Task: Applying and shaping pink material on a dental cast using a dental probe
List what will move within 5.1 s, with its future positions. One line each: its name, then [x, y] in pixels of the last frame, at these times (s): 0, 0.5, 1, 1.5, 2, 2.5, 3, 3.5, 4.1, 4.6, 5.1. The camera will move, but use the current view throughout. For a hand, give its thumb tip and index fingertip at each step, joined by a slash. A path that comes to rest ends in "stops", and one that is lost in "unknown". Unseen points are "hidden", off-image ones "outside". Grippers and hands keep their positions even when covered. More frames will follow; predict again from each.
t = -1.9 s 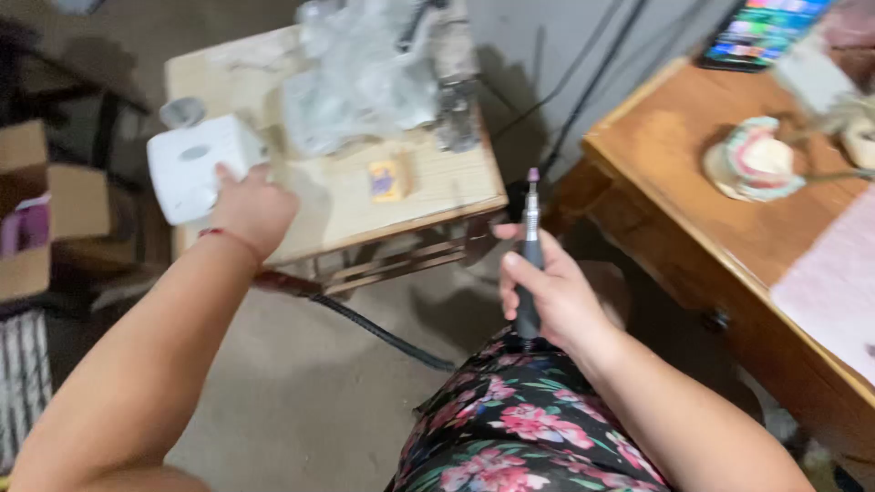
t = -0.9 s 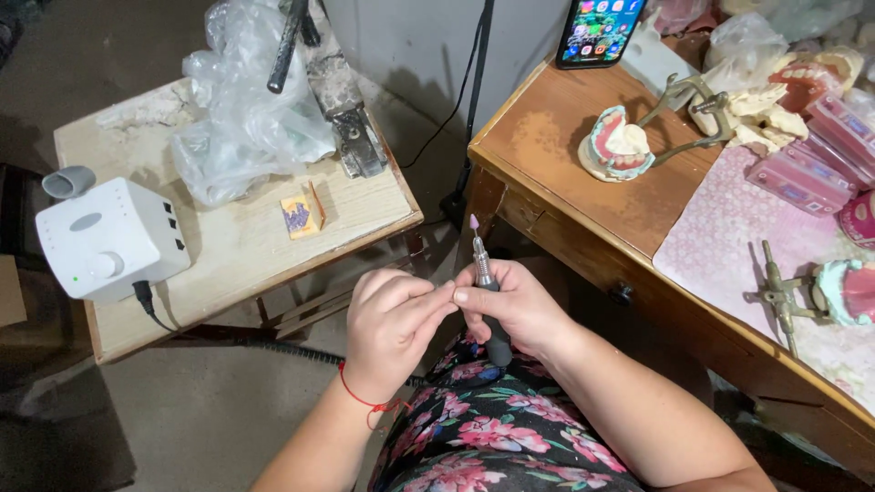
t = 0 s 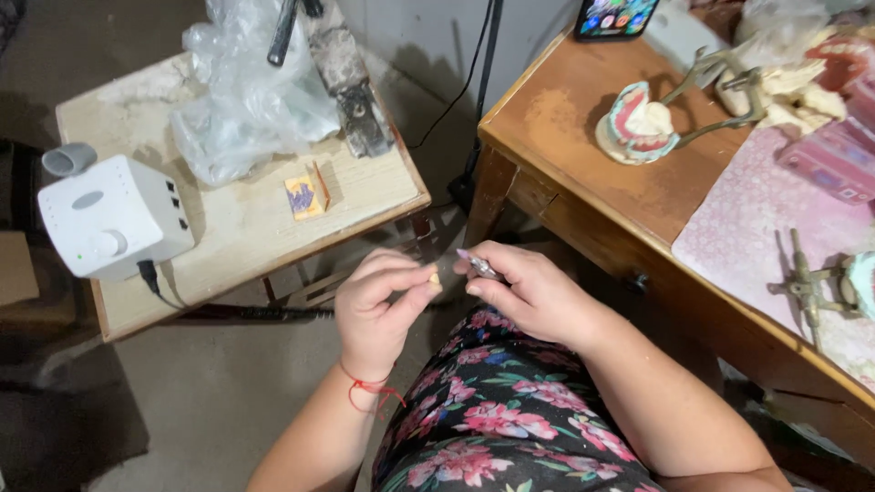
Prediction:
rotary dental handpiece with pink bur: [492, 273] [487, 284] [486, 285] [486, 286] [490, 289] [489, 289] [490, 292] [495, 290] stops
small artificial tooth: [433, 279] [449, 282] [455, 284] [457, 284] [456, 288] [458, 288] [460, 289] stops
left hand: [438, 279]/[433, 270] [458, 284]/[448, 272] [462, 286]/[454, 275] [464, 285]/[457, 277] [464, 287]/[458, 278] [466, 288]/[462, 279] stops
right hand: [462, 281]/[457, 265] [448, 292]/[486, 299] [453, 291]/[486, 303] [457, 291]/[487, 305] [458, 296]/[487, 304] [460, 292]/[489, 309] [462, 294]/[491, 308] [465, 294]/[497, 298] stops

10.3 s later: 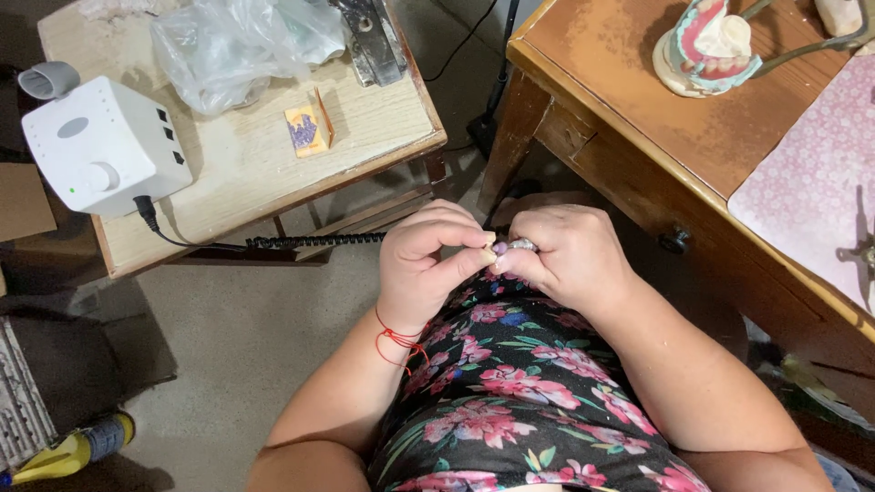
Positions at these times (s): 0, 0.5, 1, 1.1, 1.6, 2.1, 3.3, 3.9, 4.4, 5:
right hand: [490, 251]/[520, 251] [492, 246]/[519, 250] [492, 255]/[521, 242] [491, 252]/[521, 238] [492, 252]/[516, 246] [491, 244]/[513, 253] [492, 247]/[509, 264] [493, 241]/[517, 241] [491, 241]/[513, 240] [505, 227]/[514, 250]

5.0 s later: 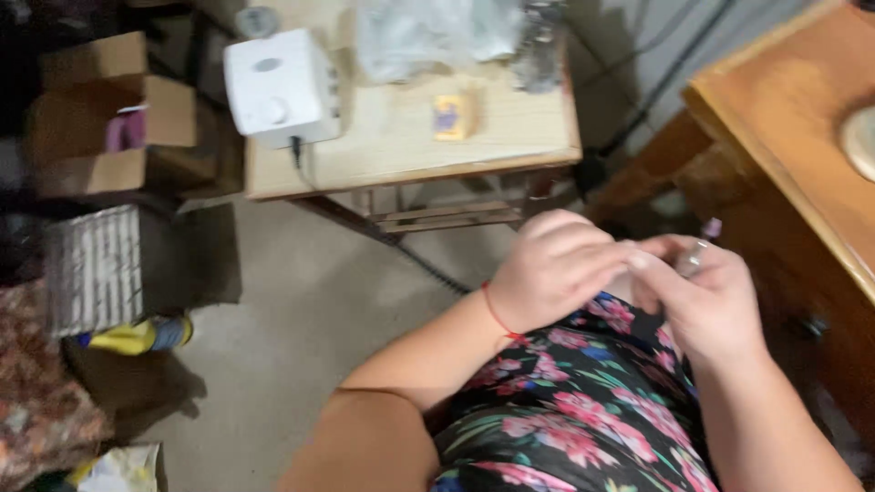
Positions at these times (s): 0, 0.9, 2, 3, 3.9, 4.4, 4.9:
rotary dental handpiece with pink bur: [690, 262] [624, 249] [643, 258] [346, 114] [477, 158] stops
left hand: [621, 266]/[633, 250] [318, 142]/[332, 150] [550, 200]/[538, 206] [381, 163]/[379, 167] [695, 178]/[695, 178] outside outside
right hand: [630, 253]/[631, 278] [591, 276]/[623, 235] [598, 255]/[630, 242] [564, 281]/[543, 194] outside outside outside

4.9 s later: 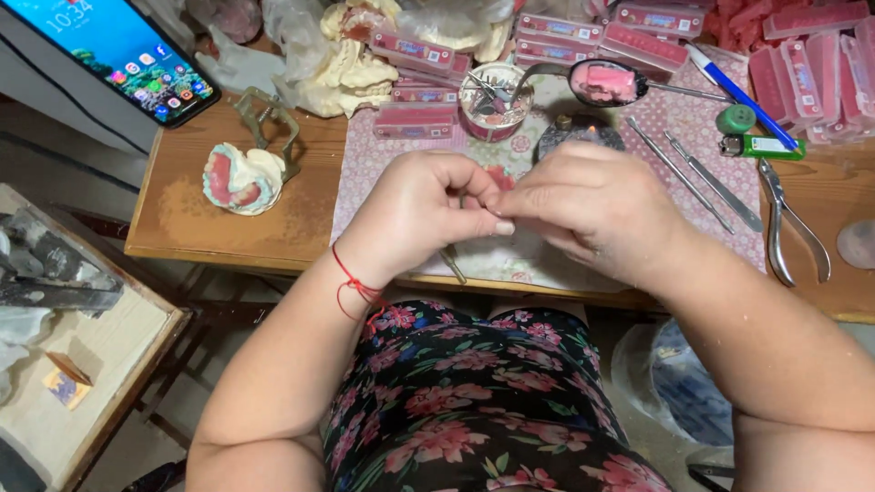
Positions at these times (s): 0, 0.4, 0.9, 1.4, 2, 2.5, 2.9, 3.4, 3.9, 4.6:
metal dental probe: [654, 215] [652, 215] [737, 183] [718, 129] [706, 125] [728, 130] [699, 136] [708, 127] [728, 123] [707, 129]
left hand: [512, 230]/[497, 213] [370, 175]/[357, 188] [390, 188]/[391, 175] [469, 275]/[460, 226] [465, 274]/[461, 227] [457, 288]/[450, 249] stops
right hand: [513, 222]/[498, 206] [675, 235]/[683, 220] [714, 171]/[732, 158] [713, 106]/[700, 106] [695, 101]/[682, 103] [728, 108]/[715, 110] [694, 116]/[679, 117] [700, 107]/[688, 106] [726, 102]/[713, 98] [704, 107]/[684, 106]

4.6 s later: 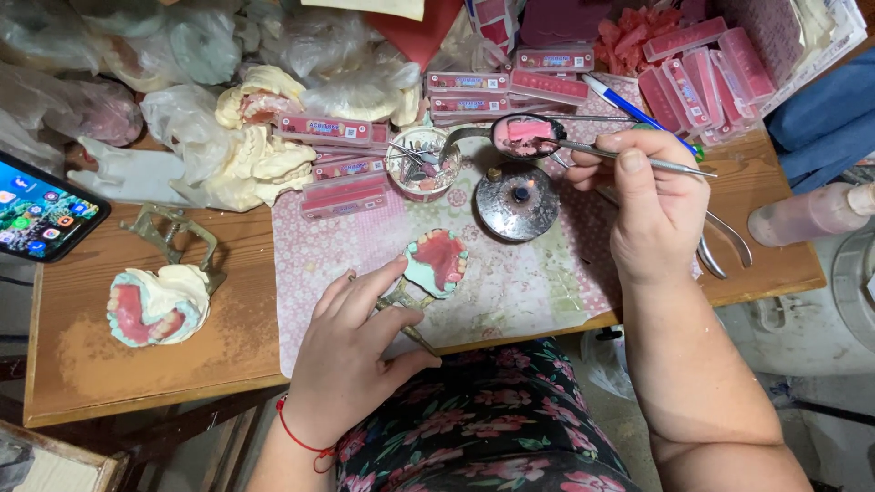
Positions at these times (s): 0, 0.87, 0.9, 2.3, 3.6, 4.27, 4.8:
metal dental probe: [629, 157] [629, 144] [633, 147] [626, 151] [633, 158] [629, 159] [618, 181]
right hand: [627, 148]/[607, 145] [637, 139]/[610, 131] [640, 140]/[613, 131] [624, 148]/[605, 136] [639, 152]/[614, 140] [630, 151]/[611, 144] [629, 174]/[609, 172]

